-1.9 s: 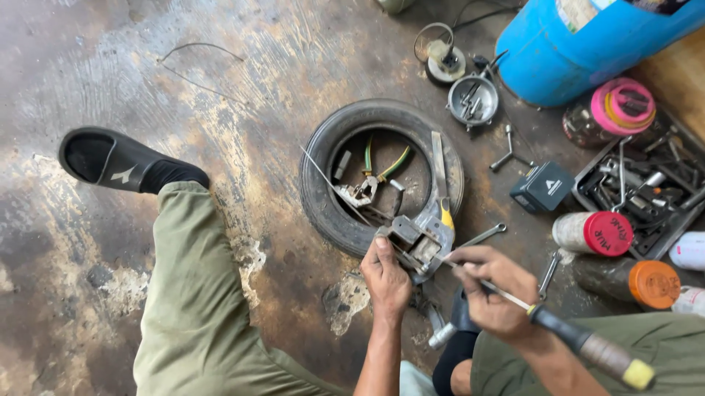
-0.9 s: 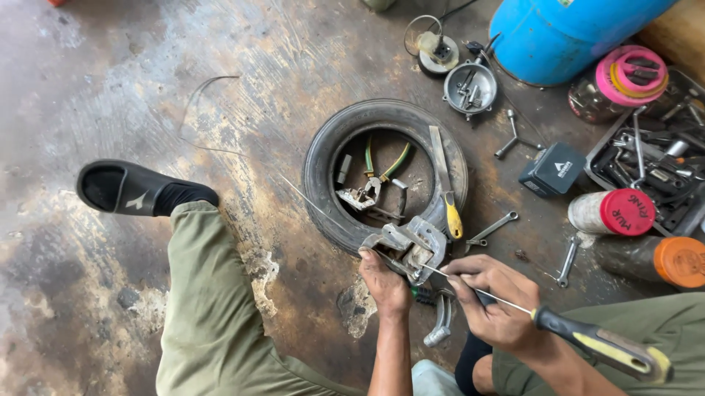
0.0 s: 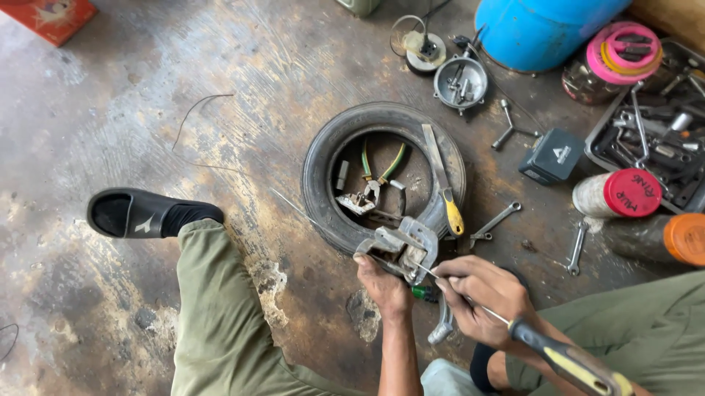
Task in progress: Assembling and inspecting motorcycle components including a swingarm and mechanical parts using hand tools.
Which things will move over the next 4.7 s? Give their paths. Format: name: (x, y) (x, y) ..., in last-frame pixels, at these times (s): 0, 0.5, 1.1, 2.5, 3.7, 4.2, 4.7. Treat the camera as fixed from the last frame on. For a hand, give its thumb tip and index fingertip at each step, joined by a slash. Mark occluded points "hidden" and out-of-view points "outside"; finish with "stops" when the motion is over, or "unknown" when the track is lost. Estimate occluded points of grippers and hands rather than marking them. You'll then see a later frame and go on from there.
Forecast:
long screwdriver with black and yellow handle: (514, 327) (508, 330) (517, 311) (568, 272) (511, 250) (507, 255) (501, 254)
left hand: (356, 259)/(384, 244) (361, 259)/(391, 263) (364, 250)/(391, 256) (351, 245)/(385, 236) (374, 246)/(399, 257) stops
right hand: (440, 286)/(459, 296) (435, 285)/(457, 297) (441, 277)/(456, 284) (474, 256)/(490, 246) (439, 254)/(450, 257) (440, 260)/(450, 265) (440, 259)/(450, 264)

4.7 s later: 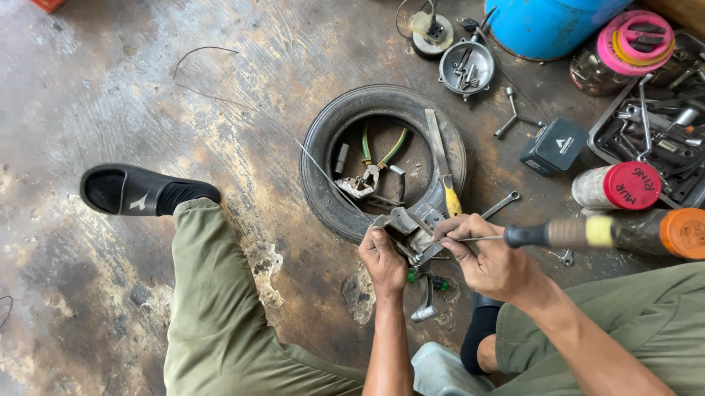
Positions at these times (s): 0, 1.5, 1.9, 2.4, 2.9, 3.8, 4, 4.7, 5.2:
long screwdriver with black and yellow handle: (508, 236) (526, 284) (522, 297) (511, 295) (615, 272) (586, 199) (593, 199) (576, 210) (560, 209)
silver footpeg bracket with attached cable: (416, 242) (410, 237) (409, 238) (416, 236) (405, 246) (423, 241) (428, 239) (442, 253) (437, 251)
left hand: (376, 227)/(403, 238) (359, 236)/(391, 233) (357, 236)/(391, 226) (366, 234)/(398, 226) (350, 241)/(379, 226) (373, 196)/(395, 212) (390, 190)/(415, 211) (428, 206)/(429, 224) (414, 205)/(419, 223)
right hand: (445, 240)/(455, 246) (442, 259)/(466, 262) (440, 263)/(468, 271) (439, 253)/(460, 263) (508, 242)/(531, 238) (485, 223)/(517, 212) (485, 224)/(518, 210) (469, 239)/(493, 234) (457, 238)/(480, 239)

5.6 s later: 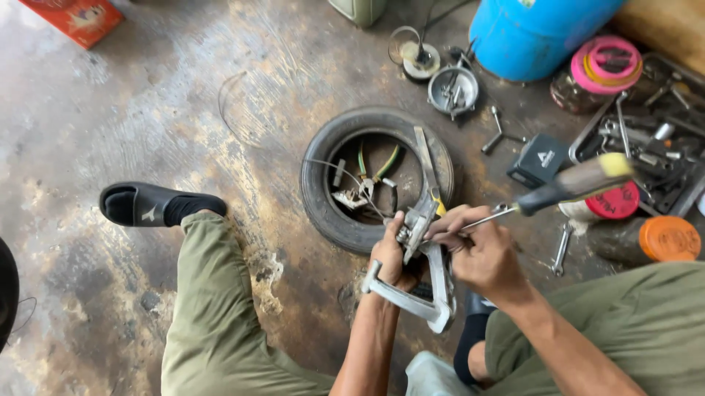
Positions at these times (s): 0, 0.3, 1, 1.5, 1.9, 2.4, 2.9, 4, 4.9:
long screwdriver with black and yellow handle: (519, 207) (529, 200) (539, 222) (545, 227) (547, 240) (529, 244) (546, 234) (536, 240) (541, 237)
silver footpeg bracket with attached cable: (424, 253) (422, 250) (420, 247) (417, 244) (409, 247) (418, 254) (422, 252) stops
left hand: (403, 208)/(413, 229) (398, 192)/(417, 224) (395, 228)/(400, 222) (405, 245)/(396, 232) (376, 227)/(388, 240) (399, 223)/(411, 237) (402, 220)/(422, 237) (409, 217)/(428, 236) (404, 222)/(423, 235)
right hand: (431, 231)/(451, 232) (438, 223)/(459, 223) (441, 234)/(462, 233) (444, 234)/(464, 234) (440, 237)/(462, 236) (433, 241)/(451, 244) (444, 237)/(463, 236) (437, 242)/(456, 243) (442, 238)/(461, 237)

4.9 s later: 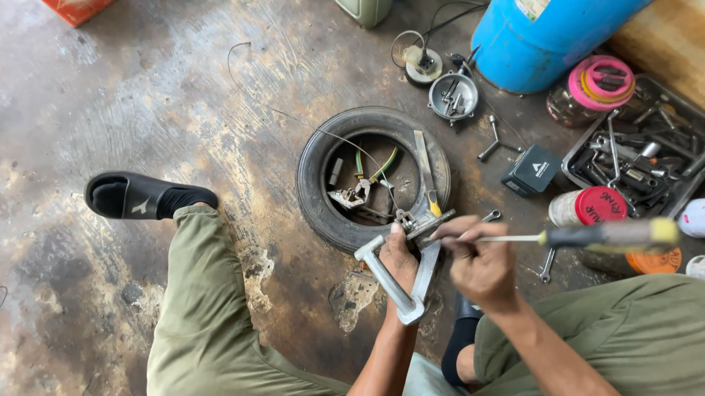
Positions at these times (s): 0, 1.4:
long screwdriver with black and yellow handle: (543, 238) (616, 246)
silver footpeg bracket with attached cable: (421, 250) (407, 257)
left hand: (402, 220)/(419, 234) (371, 235)/(414, 236)
right hand: (445, 235)/(464, 235) (490, 237)/(521, 235)

